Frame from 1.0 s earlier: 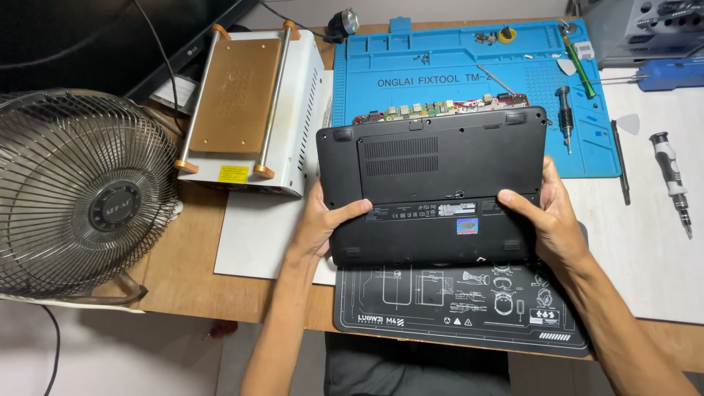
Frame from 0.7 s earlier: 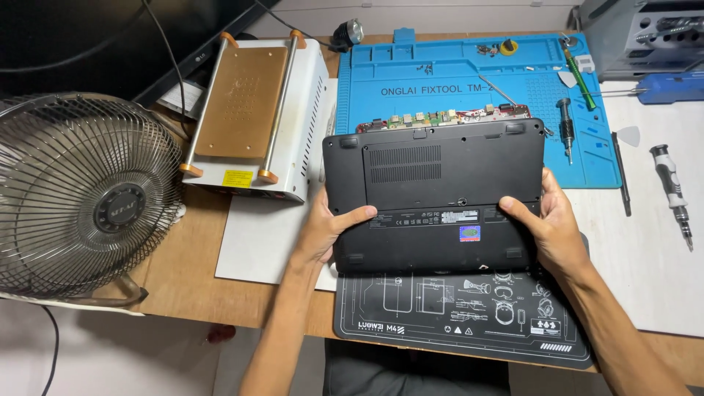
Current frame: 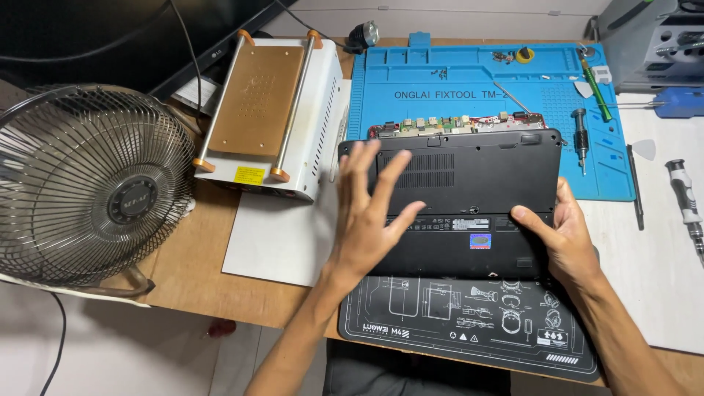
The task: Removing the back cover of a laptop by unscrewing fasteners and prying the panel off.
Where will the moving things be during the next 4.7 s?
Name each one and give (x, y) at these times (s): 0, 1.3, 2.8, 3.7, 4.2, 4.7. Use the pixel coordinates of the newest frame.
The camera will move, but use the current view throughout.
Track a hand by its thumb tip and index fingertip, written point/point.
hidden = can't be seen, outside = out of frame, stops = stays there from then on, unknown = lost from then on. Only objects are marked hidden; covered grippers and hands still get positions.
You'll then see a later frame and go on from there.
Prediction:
black laptop back cover: (448, 207) (452, 209) (450, 212) (448, 221) (451, 249) (450, 250)
left hand: (421, 202)/(405, 155) (489, 215)/(507, 147) (381, 210)/(380, 201) (377, 211)/(373, 211) (378, 211)/(377, 202) (381, 216)/(379, 207)
right hand: (516, 210)/(527, 174) (531, 208)/(536, 175) (560, 194)/(538, 172) (562, 192)/(535, 175) (567, 194)/(549, 184) (560, 192)/(532, 178)

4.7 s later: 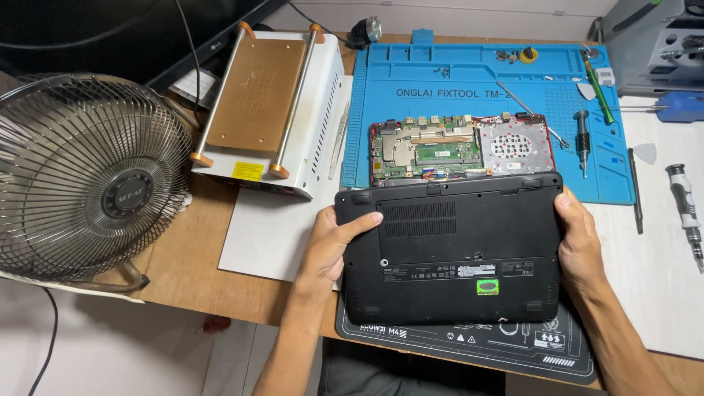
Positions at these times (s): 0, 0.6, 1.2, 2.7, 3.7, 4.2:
black laptop back cover: (450, 252) (466, 174) (489, 213) (479, 239) (476, 245) (476, 244)
left hand: (381, 216)/(379, 207) (366, 199)/(360, 192) (396, 242)/(396, 221) (405, 233)/(406, 212) (406, 204)/(392, 182) (408, 188)/(411, 179)
right hand: (561, 194)/(533, 179) (554, 232)/(529, 195) (552, 210)/(533, 191) (542, 214)/(528, 199) (536, 218)/(524, 199) (536, 218)/(521, 201)

